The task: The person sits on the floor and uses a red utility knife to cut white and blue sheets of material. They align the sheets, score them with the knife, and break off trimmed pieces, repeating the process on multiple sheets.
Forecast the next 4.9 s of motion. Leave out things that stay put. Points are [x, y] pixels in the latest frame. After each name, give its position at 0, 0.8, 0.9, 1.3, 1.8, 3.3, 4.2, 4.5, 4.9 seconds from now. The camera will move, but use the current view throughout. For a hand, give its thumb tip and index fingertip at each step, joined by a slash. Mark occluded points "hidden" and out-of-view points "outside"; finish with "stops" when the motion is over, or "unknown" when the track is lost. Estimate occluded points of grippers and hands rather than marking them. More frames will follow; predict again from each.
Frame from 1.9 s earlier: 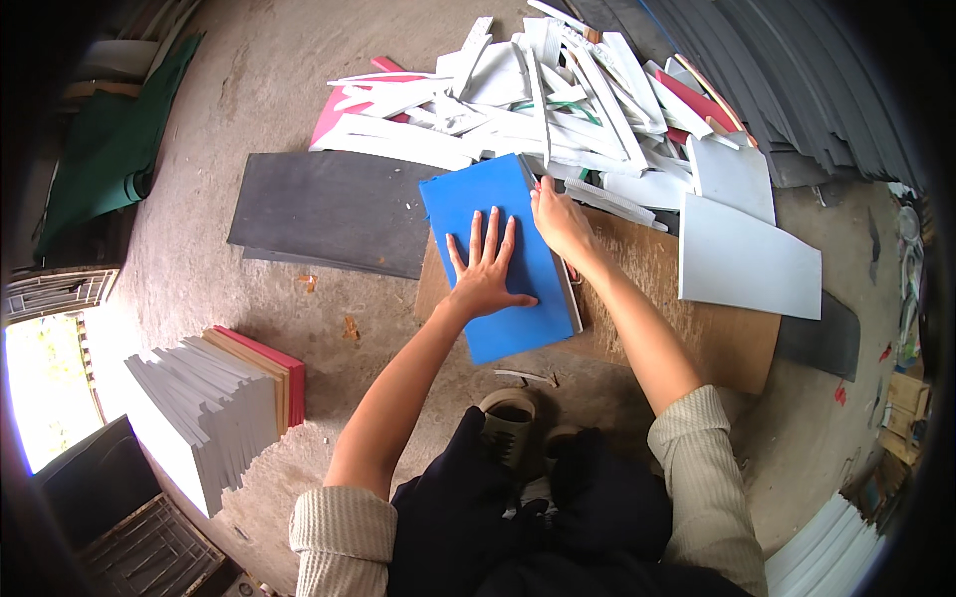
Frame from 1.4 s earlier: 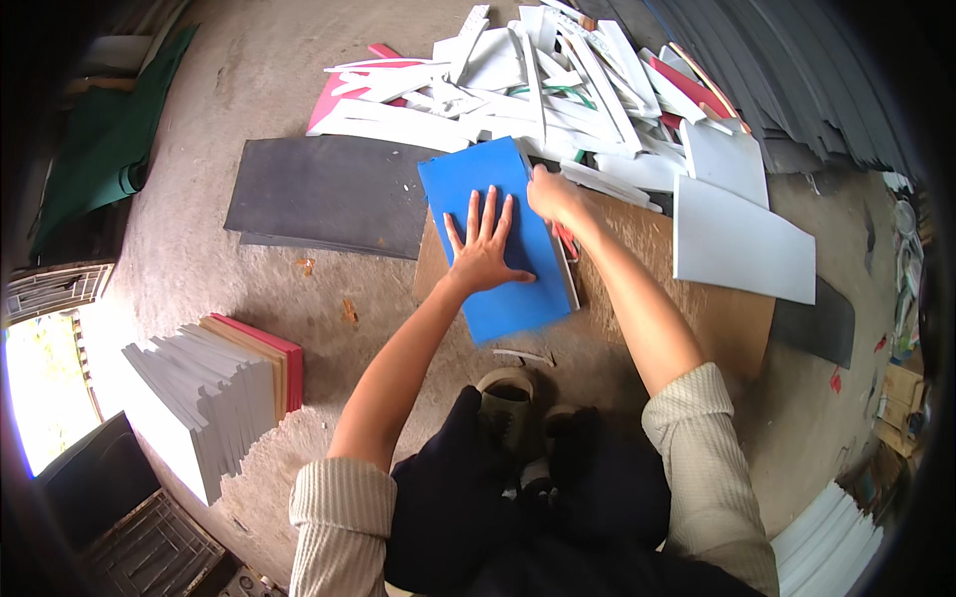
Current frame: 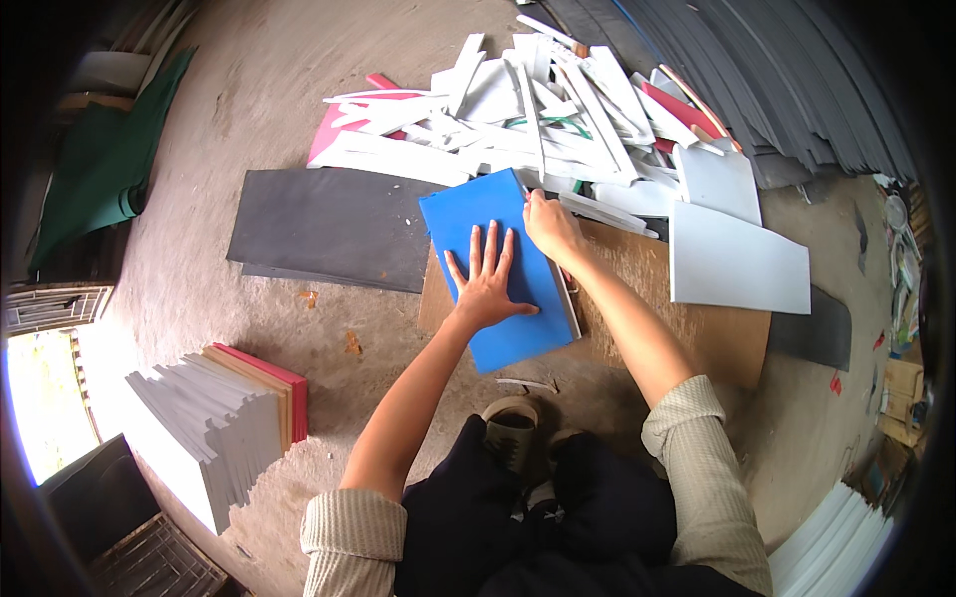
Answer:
blue rectangular template board: [497, 269] [502, 270] [503, 269] [503, 266] [498, 260] [407, 393] stops
red utility knife: [547, 227] [588, 367] [590, 370] [607, 300] [581, 271] [685, 375] [665, 393] [667, 427] [651, 392]
white foam sheet: [566, 298] [566, 298] [566, 298] [566, 298] [555, 231] [620, 506] [619, 557] [626, 536] [623, 570]
left hand: [534, 315]/[509, 232] [531, 309]/[507, 226] [530, 307]/[507, 225] [521, 277]/[497, 227] [544, 256]/[491, 220] [613, 232]/[606, 195] [621, 257]/[613, 218] [613, 261]/[609, 220] [619, 272]/[623, 230]
right hand: [529, 202]/[539, 204] [584, 373]/[590, 370] [585, 375]/[591, 372] [585, 289]/[600, 288] [554, 267]/[563, 257] [650, 285]/[653, 271] [633, 270]/[638, 258] [641, 308]/[643, 298] [627, 301]/[624, 295]

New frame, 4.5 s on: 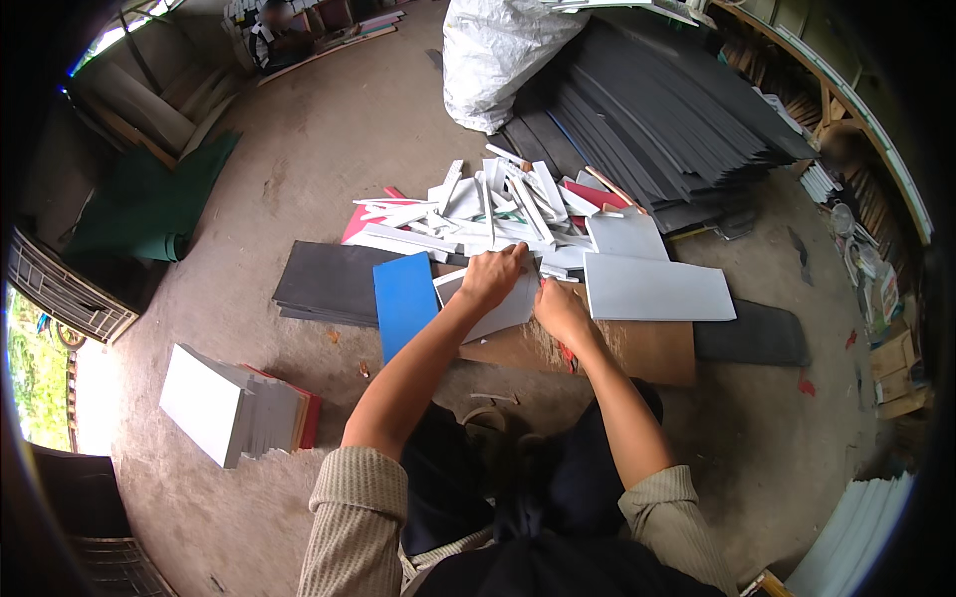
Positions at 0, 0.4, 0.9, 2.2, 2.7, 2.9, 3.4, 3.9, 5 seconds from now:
red utility knife: [562, 343] [556, 339] [551, 324] [531, 354] [554, 321] [556, 329] stops
white foam sheet: [496, 301] [491, 299] [487, 295] [479, 290] [466, 257] [463, 268] [459, 283] [350, 240] [194, 399]
thin white foam strip: hidden hidden hidden hidden [495, 231] [490, 243] [560, 202] [567, 206] [567, 206]
left hand: [521, 270]/[516, 249] [523, 272]/[522, 250] [535, 270]/[524, 259] [523, 257]/[519, 242] [452, 212]/[435, 207] [446, 216]/[431, 213] [421, 227]/[412, 215] [325, 284]/[309, 275] [282, 395]/[258, 392]
right hand: [538, 289]/[545, 291] [538, 298]/[540, 300] [538, 302]/[544, 308] [529, 364]/[536, 369] [552, 319]/[565, 314] [552, 272]/[559, 265] [574, 245]/[584, 239] [405, 260]/[406, 255] [332, 310]/[326, 300]

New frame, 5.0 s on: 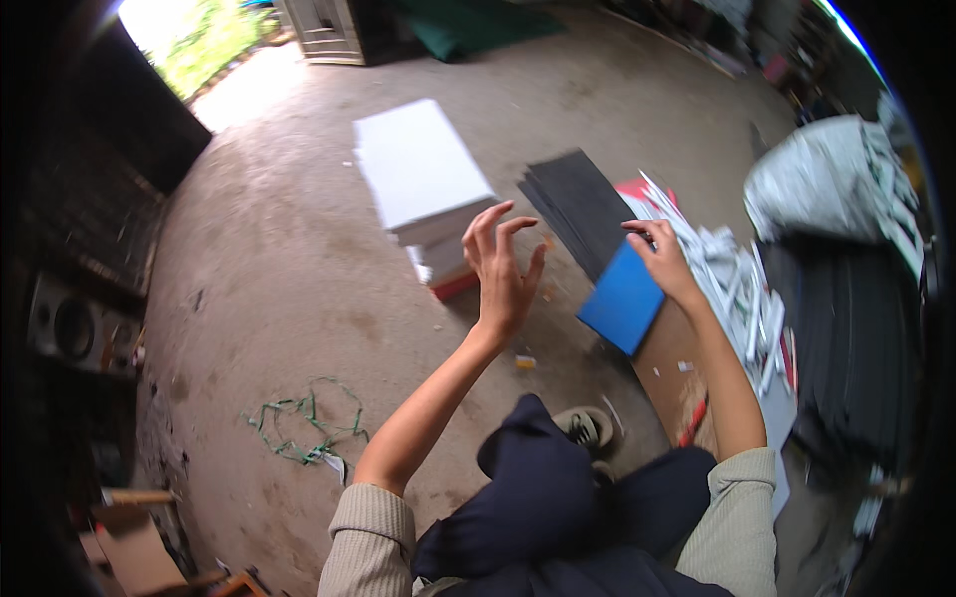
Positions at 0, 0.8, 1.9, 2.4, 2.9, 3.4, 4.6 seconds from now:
blue rectangular template board: [624, 296] [624, 296] [624, 296] [614, 285] [685, 336] [673, 379] [679, 378]
red utility knife: [693, 421] [695, 413] [744, 488] [697, 400] [733, 451] [727, 459] [726, 463]
long white foam sheet: [778, 481] [778, 481] [728, 419] [696, 395] [729, 431] stops
left hand: [541, 252]/[530, 226] [676, 348]/[681, 341] [659, 344]/[661, 325] [582, 317]/[553, 303] [639, 307]/[632, 281] [639, 335]/[643, 314] [641, 345]/[649, 331]
right hand: [633, 240]/[631, 228] [682, 423]/[701, 414] [745, 483]/[756, 483] [689, 410]/[707, 404] [724, 454]/[736, 454] [709, 441]/[721, 440] [698, 437]/[710, 432]

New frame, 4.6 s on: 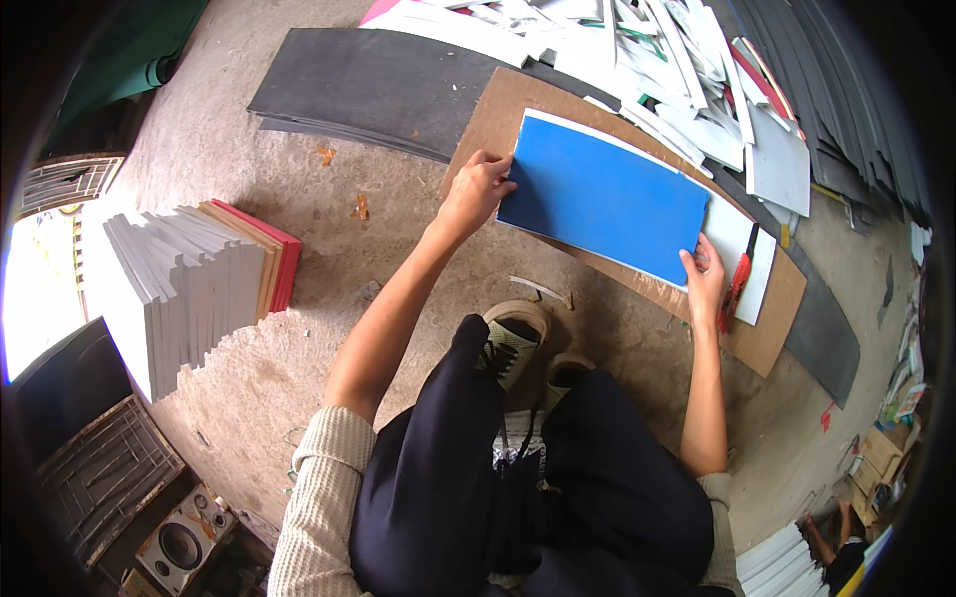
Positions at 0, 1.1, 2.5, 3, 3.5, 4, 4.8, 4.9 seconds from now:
blue rectangular template board: [602, 194] [602, 195] [614, 202] [609, 204] [611, 196] [636, 205] [636, 195] [637, 195]
red utility knife: [738, 279] [738, 279] [738, 279] [738, 279] [738, 279] [738, 279] [699, 218] [698, 216]
left hand: [512, 185]/[513, 158] [512, 184]/[512, 153] [504, 227]/[519, 179] [501, 228]/[517, 182] [608, 277]/[638, 198] [657, 286]/[685, 217] [666, 279]/[688, 207] [667, 279]/[689, 207]
right hand: [682, 251]/[698, 234] [682, 248]/[700, 231] [677, 252]/[691, 234] [671, 249]/[688, 238] [663, 242]/[684, 238] [693, 256]/[711, 254] [696, 219]/[702, 218] [693, 215]/[701, 211]

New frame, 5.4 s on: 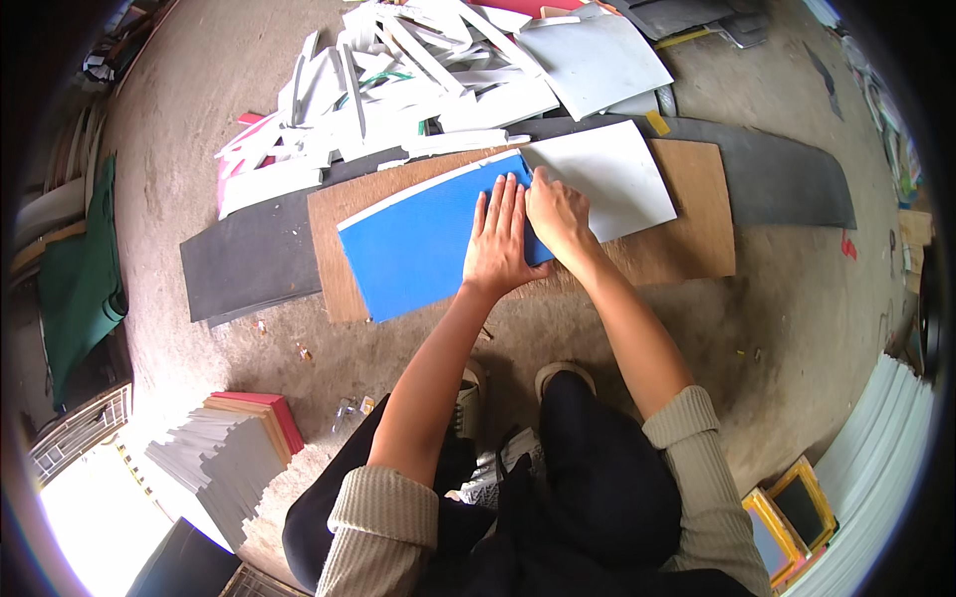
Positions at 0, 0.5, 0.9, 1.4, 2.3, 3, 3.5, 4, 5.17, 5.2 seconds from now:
blue rectangular template board: [441, 234] [446, 232] [442, 234] [438, 233] [442, 234] [384, 244] [310, 271] stops
red utility knife: [539, 188] [587, 295] [534, 173] [533, 180] [578, 287] [570, 190] [556, 196] [546, 202] [536, 174] [537, 175]
long white foam sheet: [583, 175] [583, 175] [583, 175] [583, 175] [583, 175] [583, 175] [510, 212] stops
left hand: [550, 263]/[521, 187] [545, 257]/[514, 184] [549, 265]/[519, 186] [551, 262]/[520, 185] [547, 255]/[517, 183] [478, 231]/[449, 196] [509, 231]/[475, 172] [522, 230]/[484, 150] [517, 160]/[495, 154] [518, 160]/[495, 154]
right hand: [531, 190]/[542, 179] [578, 301]/[588, 292] [530, 179]/[542, 173] [523, 182]/[535, 178] [574, 299]/[579, 293] [566, 201]/[573, 194] [560, 209]/[565, 202] [550, 214]/[555, 210] [536, 188]/[543, 177] [535, 187]/[543, 178]

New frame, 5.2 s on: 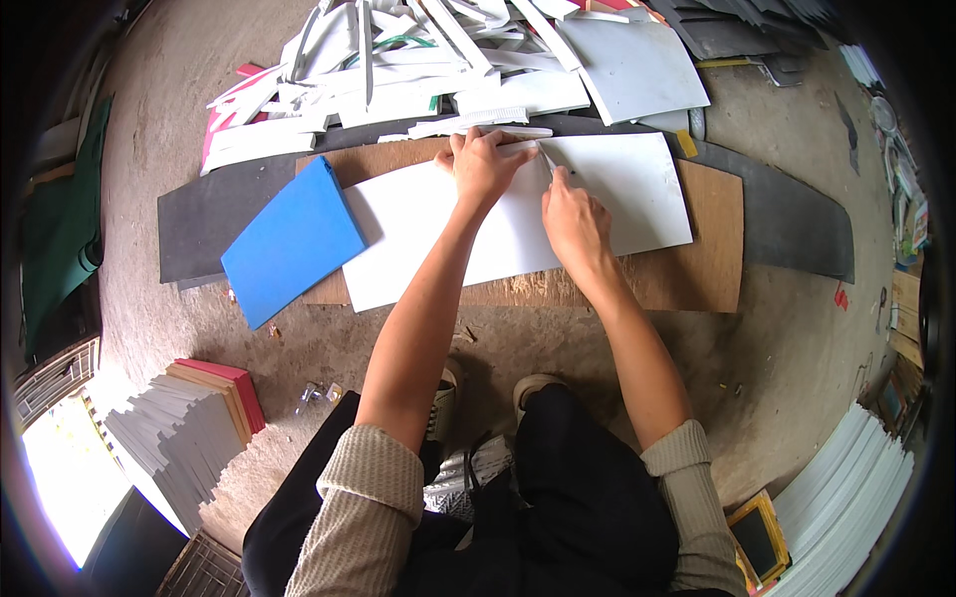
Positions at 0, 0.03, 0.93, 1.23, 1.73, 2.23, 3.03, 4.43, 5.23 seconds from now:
red utility knife: [556, 176] [556, 176] [577, 303] [608, 306] [660, 243] [638, 248] [620, 315] [597, 259] [712, 213]
long white foam sheet: [518, 213] [519, 214] [521, 219] [542, 216] [617, 284] [621, 284] [589, 271] [461, 275] [411, 563]
left hand: [535, 156]/[512, 145] [536, 156]/[512, 145] [534, 155]/[511, 142] [538, 146]/[516, 133] [628, 211]/[616, 186] [628, 208]/[613, 190] [602, 223]/[599, 199] [598, 221]/[594, 191] [178, 190]/[199, 132]
right hand: [552, 190]/[561, 179] [551, 189]/[560, 180] [568, 321]/[579, 311] [601, 311]/[606, 312] [652, 252]/[660, 248] [629, 260]/[646, 245] [619, 252]/[624, 250] [594, 268]/[602, 261] [667, 175]/[701, 151]

